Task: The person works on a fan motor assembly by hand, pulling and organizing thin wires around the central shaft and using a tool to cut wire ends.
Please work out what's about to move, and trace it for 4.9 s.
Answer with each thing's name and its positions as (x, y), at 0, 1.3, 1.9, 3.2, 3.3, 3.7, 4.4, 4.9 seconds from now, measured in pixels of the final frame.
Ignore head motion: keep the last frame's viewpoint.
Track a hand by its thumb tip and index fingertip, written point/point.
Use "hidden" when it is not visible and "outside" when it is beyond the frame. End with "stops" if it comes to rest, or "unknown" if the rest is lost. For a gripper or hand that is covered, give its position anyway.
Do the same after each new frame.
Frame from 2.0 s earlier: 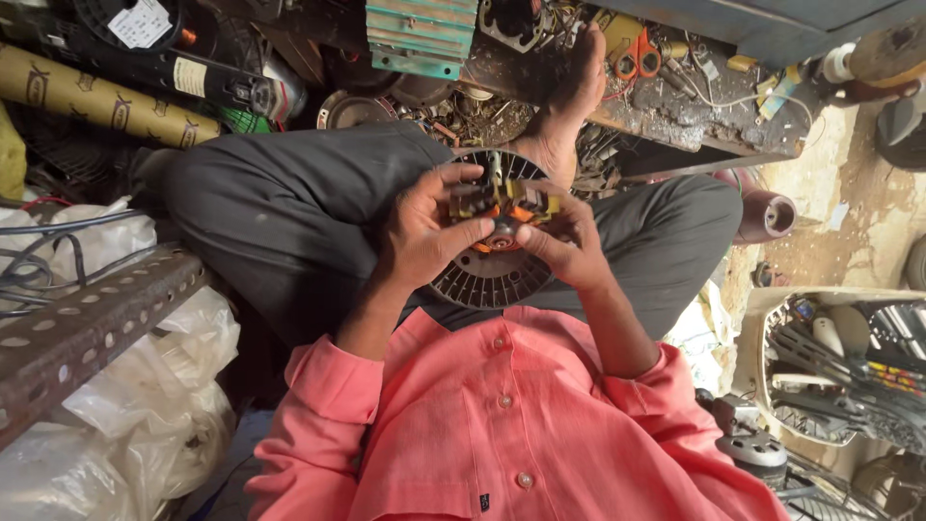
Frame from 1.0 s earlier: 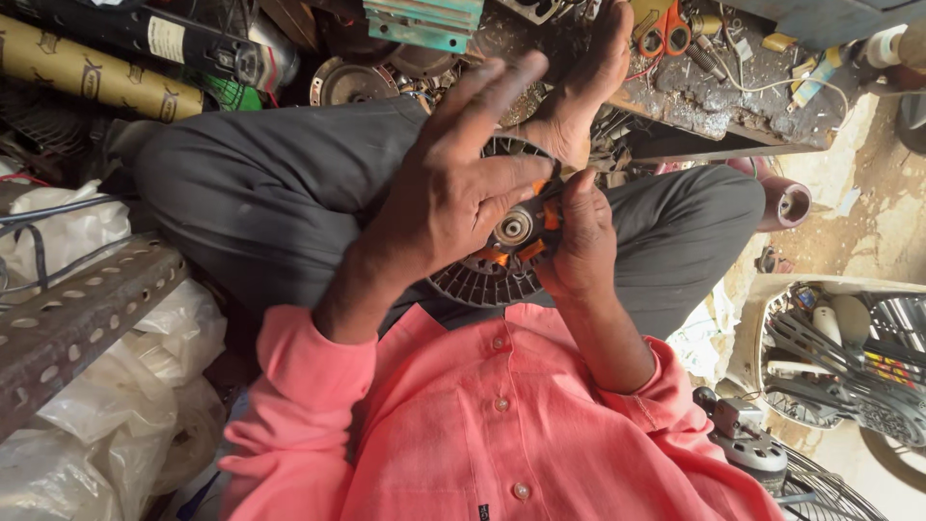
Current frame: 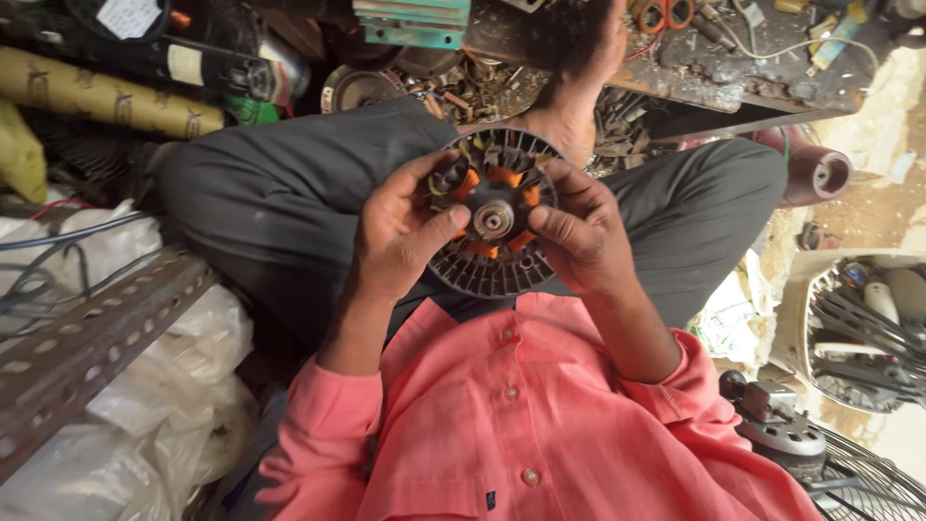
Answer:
fan motor stator with copper coils and shaft: (493, 207) (518, 207) (505, 207) (510, 214) (500, 211) (487, 210) (495, 211) (490, 221)
left hand: (462, 215)/(455, 159) (506, 215)/(502, 192) (491, 170)/(494, 156) (500, 206)/(497, 194) (514, 244)/(505, 237) (498, 175)/(497, 166) (490, 174)/(503, 158) (507, 177)/(500, 162)
right hand: (539, 215)/(530, 172) (556, 195)/(549, 180) (556, 271)/(554, 264) (563, 273)/(560, 267) (571, 217)/(569, 208) (534, 236)/(545, 226) (552, 269)/(545, 259) (539, 194)/(541, 177)

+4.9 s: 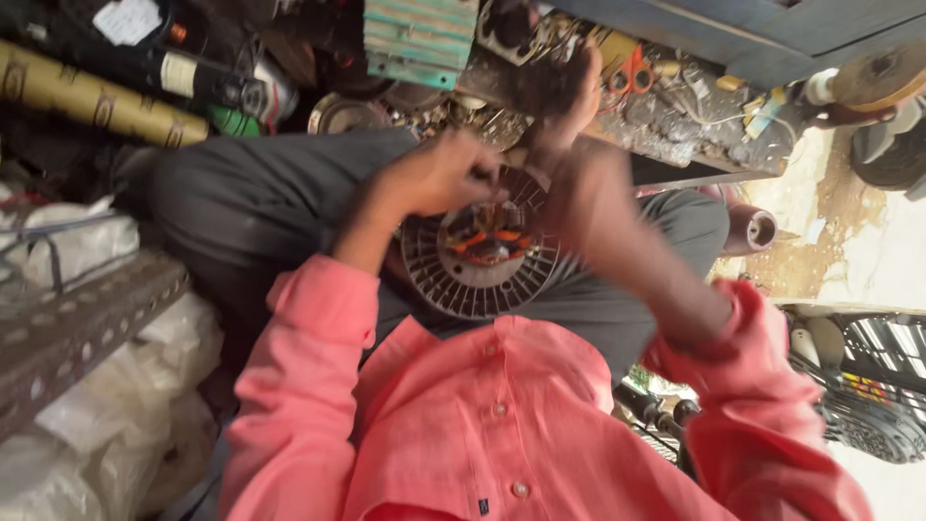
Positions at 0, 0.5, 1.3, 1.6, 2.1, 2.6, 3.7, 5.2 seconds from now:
fan motor stator with copper coils and shaft: (485, 232) (506, 226) (486, 220) (512, 223) (501, 225) (482, 255) (447, 214) (424, 226)
left hand: (504, 191)/(497, 177) (533, 185)/(518, 171) (497, 179)/(501, 170) (518, 239)/(518, 226) (497, 227)/(507, 217) (514, 217)/(507, 202) (453, 215)/(449, 203) (451, 273)/(453, 259)
right hand: (531, 210)/(534, 194) (536, 160)/(543, 149) (526, 237)/(526, 223) (557, 192)/(559, 184) (543, 271)/(550, 261) (553, 184)/(563, 177) (506, 224)/(502, 197) (577, 268)/(560, 244)

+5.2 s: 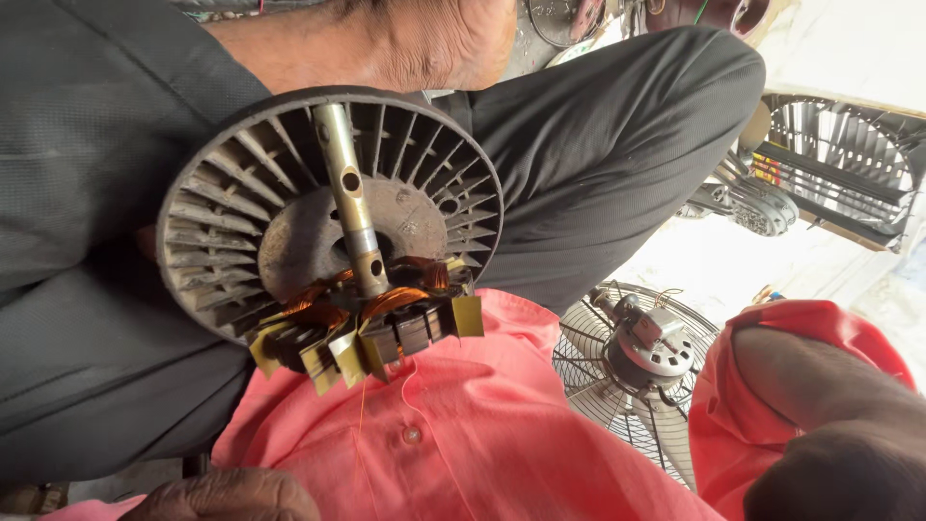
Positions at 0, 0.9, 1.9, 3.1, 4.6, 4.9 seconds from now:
fan motor stator with copper coils and shaft: (373, 321) (373, 321) (480, 339) (462, 317) (532, 490) (532, 490)
left hand: (459, 466)/(460, 438) outside (552, 455)/(541, 462) (521, 311)/(464, 281) outside outside
right hand: (723, 506)/(703, 474) (573, 519)/(588, 475) (568, 434)/(616, 373) (636, 241)/(615, 232) (561, 438)/(557, 428) (576, 445)/(591, 448)

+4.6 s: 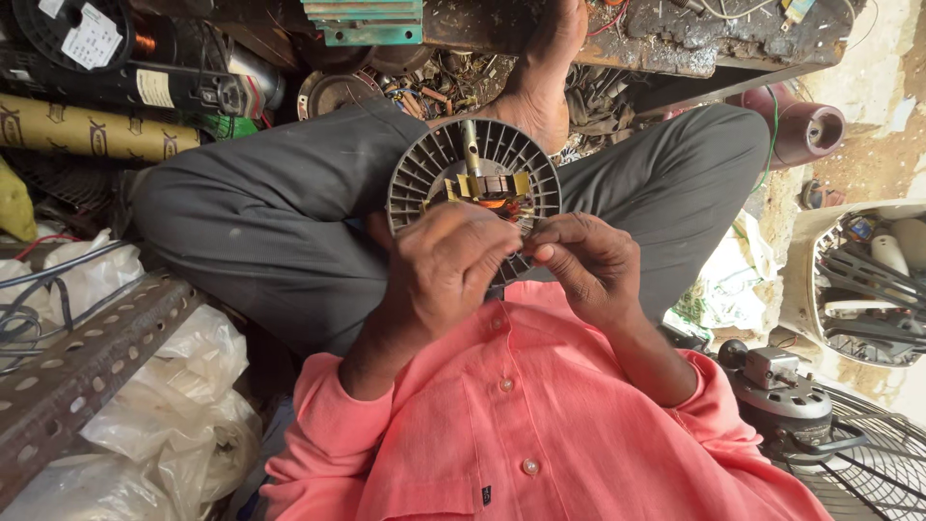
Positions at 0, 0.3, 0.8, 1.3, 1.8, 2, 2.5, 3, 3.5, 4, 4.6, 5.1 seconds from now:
fan motor stator with copper coils and shaft: (480, 192) (480, 192) (486, 192) (490, 191) (495, 191) (496, 188) (496, 187) (495, 185) (493, 186) (491, 188) (487, 187) (501, 190)
left hand: (515, 241)/(512, 228) (537, 273)/(552, 237) (529, 247)/(542, 213) (530, 242)/(540, 226) (542, 240)/(558, 218) (528, 231)/(535, 214) (531, 214)/(521, 205) (525, 214)/(512, 211) (522, 215)/(508, 214) (521, 217)/(509, 212) (515, 214)/(501, 214) (520, 222)/(515, 215)
right hand: (538, 254)/(534, 246) (546, 253)/(547, 237) (555, 249)/(558, 238) (530, 253)/(531, 235) (542, 249)/(549, 239) (544, 245)/(552, 242) (555, 227)/(555, 229) (557, 217)/(553, 216) (547, 232)/(550, 226) (530, 237)/(535, 219) (528, 237)/(527, 228) (529, 244)/(522, 209)

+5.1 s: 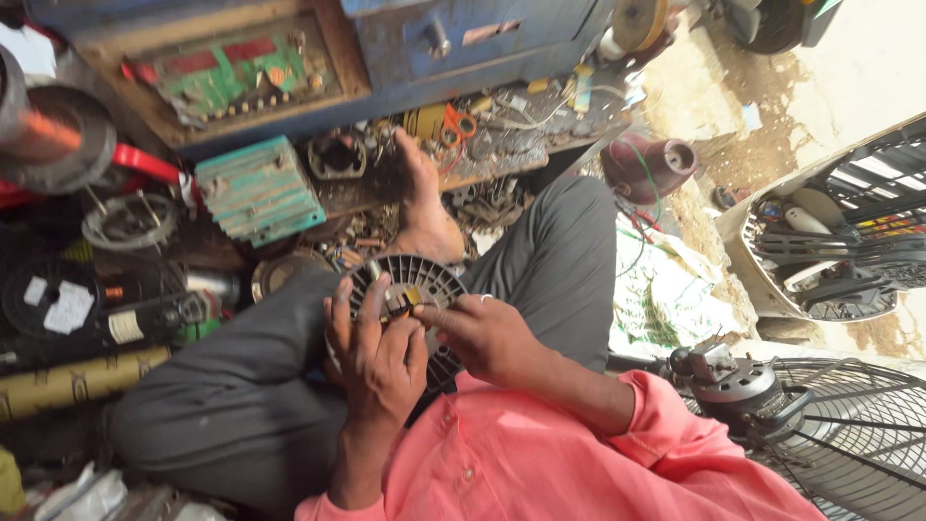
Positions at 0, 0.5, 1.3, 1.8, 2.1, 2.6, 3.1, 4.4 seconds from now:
left hand: (417, 324)/(411, 321) (419, 325)/(411, 318) (415, 332)/(412, 328) (415, 336)/(409, 330) (411, 335)/(404, 329) (396, 323)/(387, 329) (395, 323)/(389, 333) (380, 329)/(371, 319)
right hand: (440, 337)/(423, 312) (437, 354)/(424, 313) (435, 358)/(433, 332) (430, 341)/(422, 321) (431, 319)/(429, 305) (408, 298)/(403, 286) (401, 291)/(396, 285) (407, 288)/(380, 290)

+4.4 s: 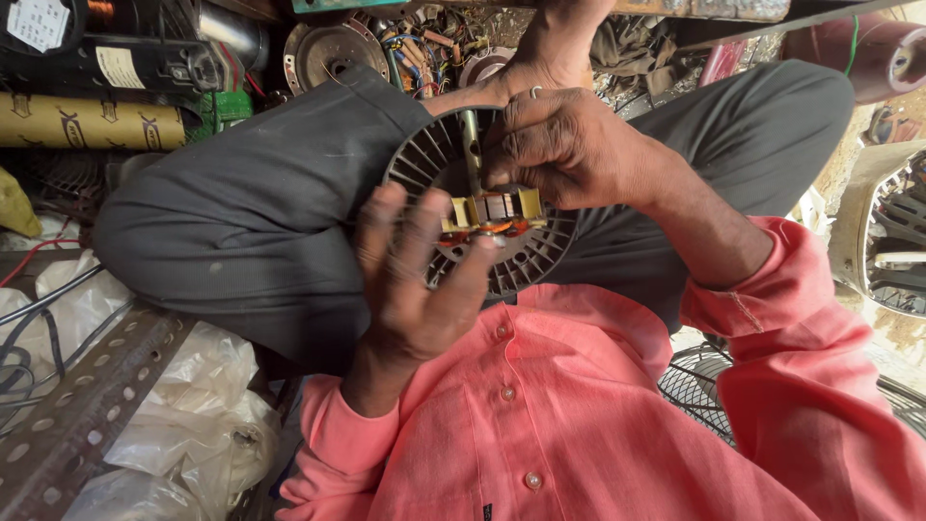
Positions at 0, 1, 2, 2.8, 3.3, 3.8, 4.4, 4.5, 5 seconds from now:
fan motor stator with copper coils and shaft: (485, 214) (492, 294) (485, 292) (487, 298) (555, 297) (540, 267) (534, 290) (531, 292) (545, 297)
left hand: (486, 245)/(483, 233) (461, 316)/(468, 309) (499, 311)/(488, 306) (462, 349)/(435, 276) (510, 328)/(515, 308) (531, 323)/(523, 303) (512, 322)/(508, 307) (510, 330)/(504, 312) (514, 322)/(504, 277)
right hand: (530, 183)/(496, 177) (516, 319)/(530, 269) (502, 321)/(523, 282) (520, 331)/(535, 260) (705, 303)/(582, 195) (642, 205)/(557, 193) (618, 219)/(533, 218) (607, 212)/(525, 216) (628, 235)/(543, 219)

